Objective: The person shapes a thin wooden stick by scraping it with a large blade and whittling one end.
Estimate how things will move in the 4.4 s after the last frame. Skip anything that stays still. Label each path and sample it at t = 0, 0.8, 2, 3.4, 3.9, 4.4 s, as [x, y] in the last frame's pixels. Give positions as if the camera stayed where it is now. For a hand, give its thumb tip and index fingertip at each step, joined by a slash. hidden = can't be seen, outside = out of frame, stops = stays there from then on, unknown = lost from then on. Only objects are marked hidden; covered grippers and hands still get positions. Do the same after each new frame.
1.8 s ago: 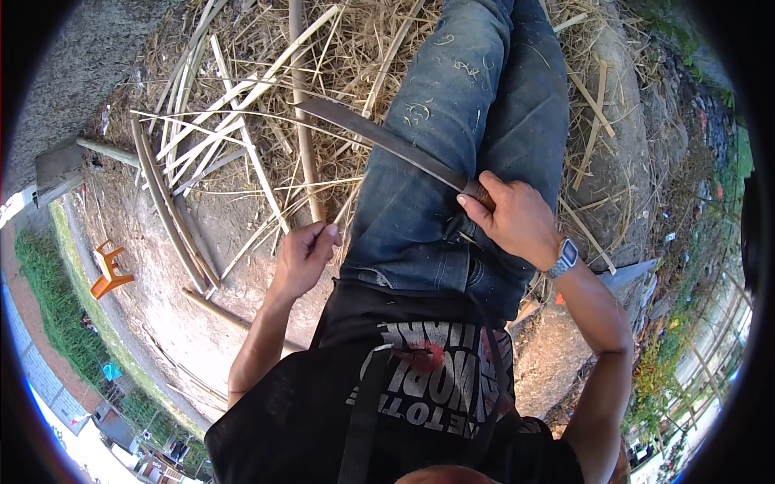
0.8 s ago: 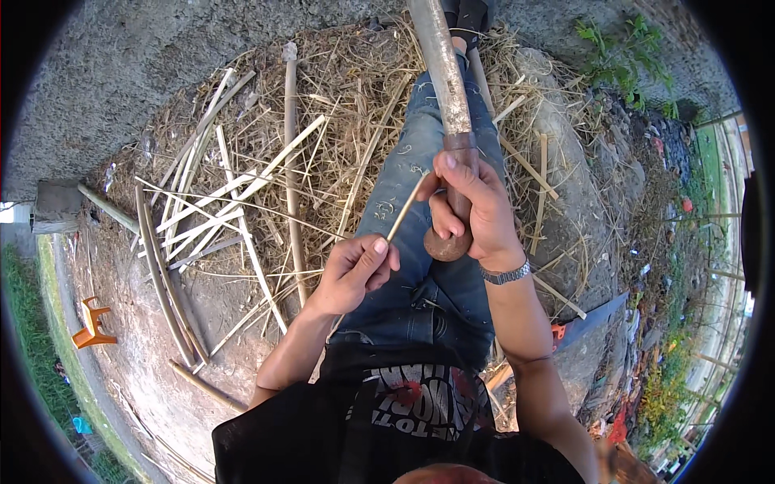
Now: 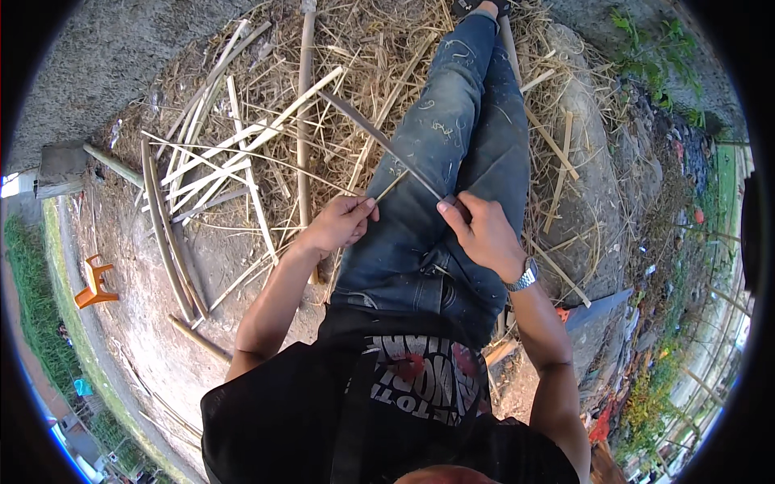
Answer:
large machete with brown handle: [402, 161] [381, 187] [383, 193] [376, 198] [383, 180] [387, 192]
thin pointed wooden stick: [380, 196] [368, 215] [371, 223] [365, 224] [363, 220] [358, 243]
left hand: [373, 196]/[373, 216] [356, 225]/[353, 245] [363, 224]/[362, 247] [359, 225]/[359, 247] [352, 223]/[357, 246] [347, 242]/[347, 264]
right hand: [443, 201]/[462, 210] [427, 214]/[453, 214] [424, 225]/[450, 230] [426, 236]/[449, 230] [433, 229]/[456, 232] [432, 227]/[459, 228]

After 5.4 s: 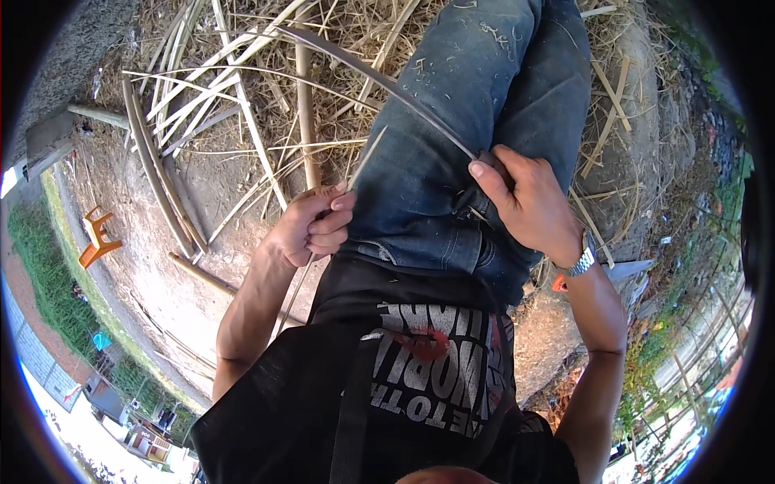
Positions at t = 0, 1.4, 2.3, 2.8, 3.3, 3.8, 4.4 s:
large machete with brown handle: [404, 99] [411, 114] [397, 116] [389, 128] [373, 162] [373, 134] [400, 119]
thin pointed wooden stick: [355, 178] [361, 171] [333, 179] [387, 156] [364, 187] [304, 203] [398, 152]
left hand: [337, 178]/[328, 204] [349, 188]/[344, 177] [329, 190]/[324, 179] [379, 167]/[384, 173] [356, 198]/[358, 194] [300, 220]/[314, 226] [390, 158]/[399, 177]
right hand: [472, 165]/[502, 176] [462, 174]/[493, 168] [459, 171]/[491, 173] [452, 187]/[486, 179] [440, 206]/[473, 192] [449, 187]/[480, 183] [468, 184]/[496, 180]

